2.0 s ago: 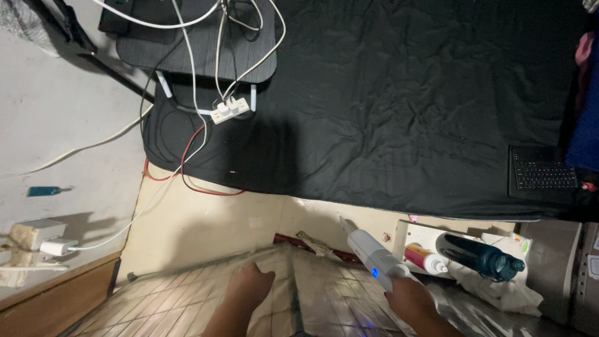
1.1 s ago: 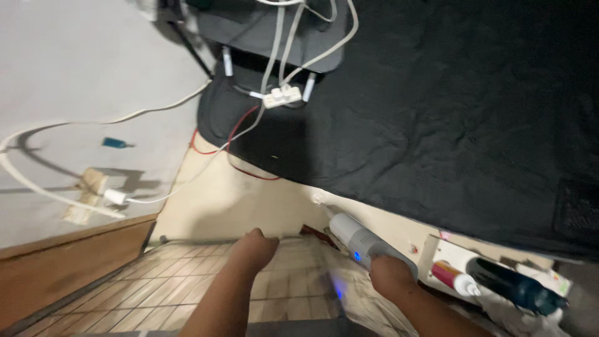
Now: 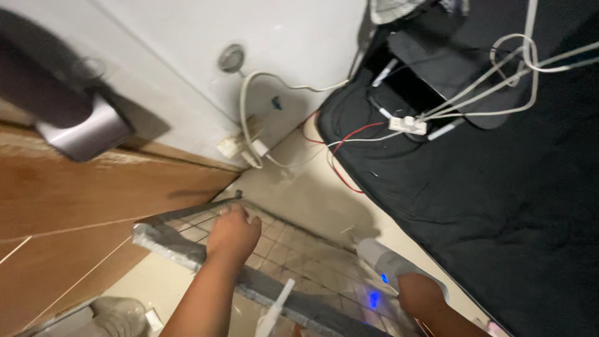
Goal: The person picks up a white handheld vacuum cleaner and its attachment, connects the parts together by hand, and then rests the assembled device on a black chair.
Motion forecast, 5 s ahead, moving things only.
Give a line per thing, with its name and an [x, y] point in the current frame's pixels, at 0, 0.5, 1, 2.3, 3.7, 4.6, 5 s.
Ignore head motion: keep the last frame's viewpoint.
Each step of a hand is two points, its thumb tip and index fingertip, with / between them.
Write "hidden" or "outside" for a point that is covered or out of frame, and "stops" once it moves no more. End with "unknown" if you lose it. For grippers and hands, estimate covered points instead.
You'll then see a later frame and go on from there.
white handheld vacuum cleaner: [386, 265] [323, 233] [315, 215] [344, 228] [361, 236] [389, 237] [372, 218]
plastic-covered wire grid panel: [281, 271] [271, 264] [275, 259] [282, 250] [282, 253] [308, 232] [293, 227]
left hand: [257, 219]/[243, 215] [191, 223]/[120, 218] [194, 222]/[128, 216] [233, 217]/[183, 208] [217, 240]/[204, 265] [264, 203]/[262, 214] [257, 196]/[256, 213]
right hand: [401, 297]/[404, 289] [338, 258]/[339, 244] [323, 239]/[330, 232] [357, 255]/[362, 245] [376, 263]/[382, 252] [401, 265]/[406, 255] [381, 242]/[389, 238]

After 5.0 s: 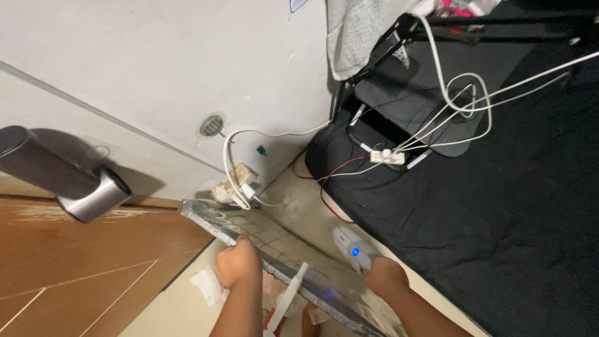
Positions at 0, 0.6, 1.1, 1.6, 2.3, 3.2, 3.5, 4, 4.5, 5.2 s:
white handheld vacuum cleaner: [355, 247] [335, 227] [330, 217] [355, 243] [354, 240] [346, 232] [346, 230] [356, 232] [362, 245] [360, 241]
plastic-covered wire grid panel: [290, 262] [279, 258] [276, 256] [280, 256] [279, 254] [280, 253] [279, 254] [283, 254] stops
right hand: [364, 270]/[373, 266] [337, 251]/[347, 244] [331, 240]/[341, 230] [353, 265]/[362, 259] [347, 262]/[356, 257] [347, 259]/[355, 249] [345, 255]/[354, 241] [364, 260]/[365, 241] [369, 272]/[370, 260] [364, 272]/[368, 256]

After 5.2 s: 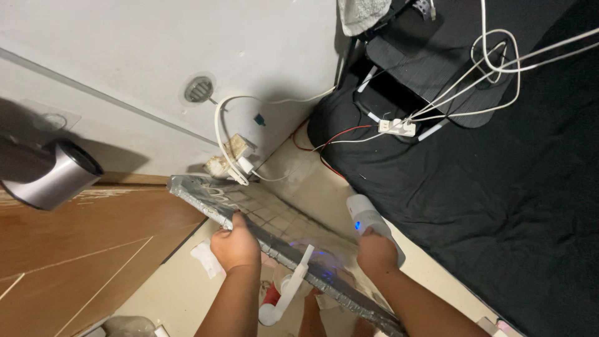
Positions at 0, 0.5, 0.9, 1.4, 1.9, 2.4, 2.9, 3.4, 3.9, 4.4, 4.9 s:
white handheld vacuum cleaner: [365, 219] [352, 220] [368, 235] [376, 236] [408, 250] [395, 246] [390, 236] [388, 238] [459, 284] outside outside
plastic-covered wire grid panel: [285, 240] [286, 240] [290, 238] [295, 239] [304, 245] [302, 246] [304, 247] [302, 245] [334, 296] outside outside
left hand: [238, 211]/[246, 230] [238, 211]/[246, 230] [237, 211]/[245, 230] [237, 210]/[243, 227] [236, 209]/[240, 227] [235, 208]/[238, 231] [236, 208]/[243, 227] [238, 206]/[238, 232] [304, 248]/[274, 246] [429, 240]/[412, 234] [557, 309]/[501, 289]
right hand: [369, 251]/[373, 234] [359, 247]/[360, 233] [382, 263]/[386, 256] [391, 270]/[400, 262] [424, 280]/[431, 281] [409, 278]/[420, 276] [402, 264]/[413, 261] [404, 272]/[412, 264] [501, 326]/[514, 309] outside outside

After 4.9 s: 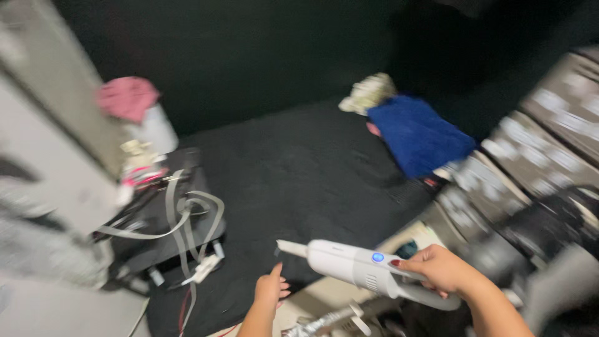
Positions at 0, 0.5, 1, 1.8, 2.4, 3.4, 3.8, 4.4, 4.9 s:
white handheld vacuum cleaner: [356, 266] [412, 328] outside outside outside outside outside outside outside
left hand: [281, 263]/[279, 277] [380, 268]/[382, 277] [433, 324]/[421, 319] outside outside outside/[551, 313] outside/[582, 326] outside outside
right hand: [398, 264]/[404, 279] outside outside outside outside outside outside outside outside

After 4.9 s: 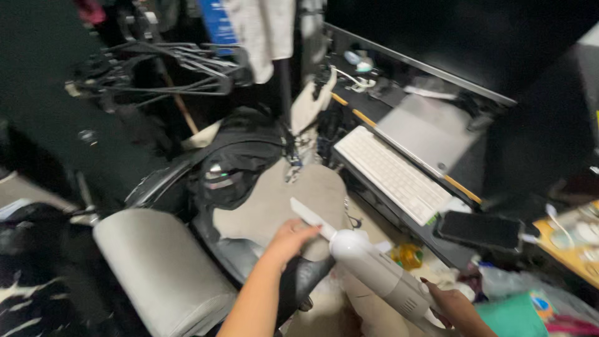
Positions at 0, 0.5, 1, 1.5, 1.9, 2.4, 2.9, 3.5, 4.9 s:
white handheld vacuum cleaner: [376, 272] [374, 270] [341, 231] [333, 195] [316, 205] [314, 205] [316, 205] [319, 209] [317, 217]
left hand: [316, 230]/[312, 226] [292, 199]/[297, 199] [227, 172]/[251, 168] [215, 163]/[235, 154] [213, 203]/[216, 193] [197, 213]/[214, 200] [199, 207]/[214, 198] [194, 209]/[215, 204] [198, 222]/[212, 206]
right hand: [428, 290]/[420, 289] [426, 279]/[425, 296] [385, 228]/[375, 236] [366, 198]/[352, 193] [334, 186]/[335, 198] [337, 192]/[326, 196] [335, 187]/[332, 197] [338, 186]/[356, 203] [342, 187]/[361, 201]

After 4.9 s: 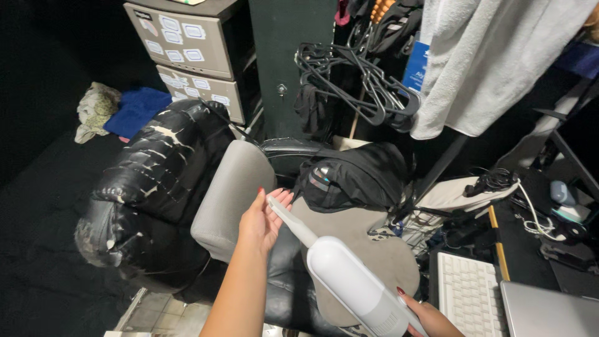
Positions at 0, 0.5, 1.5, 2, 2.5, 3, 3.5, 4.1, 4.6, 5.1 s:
white handheld vacuum cleaner: [354, 286] [358, 278] [333, 253] hidden hidden hidden hidden hidden hidden hidden
black wallet: hidden hidden hidden hidden [525, 195] [525, 195] [519, 206] [532, 183] [517, 162] outside
left hand: [260, 189]/[281, 189] [295, 197]/[302, 198] [296, 234]/[296, 241] [387, 219]/[388, 229] [525, 186]/[520, 190] [533, 179]/[514, 174] [538, 185]/[513, 179] [533, 168]/[515, 159] [500, 149]/[484, 147] [547, 329]/[536, 319]
right hand: [402, 291]/[406, 323] [407, 295]/[406, 325] [350, 303]/[356, 300] [448, 245]/[452, 244] [541, 213]/[537, 221] [548, 188]/[564, 189] [562, 200]/[590, 198] [553, 220]/[592, 213] [540, 220]/[574, 219] outside

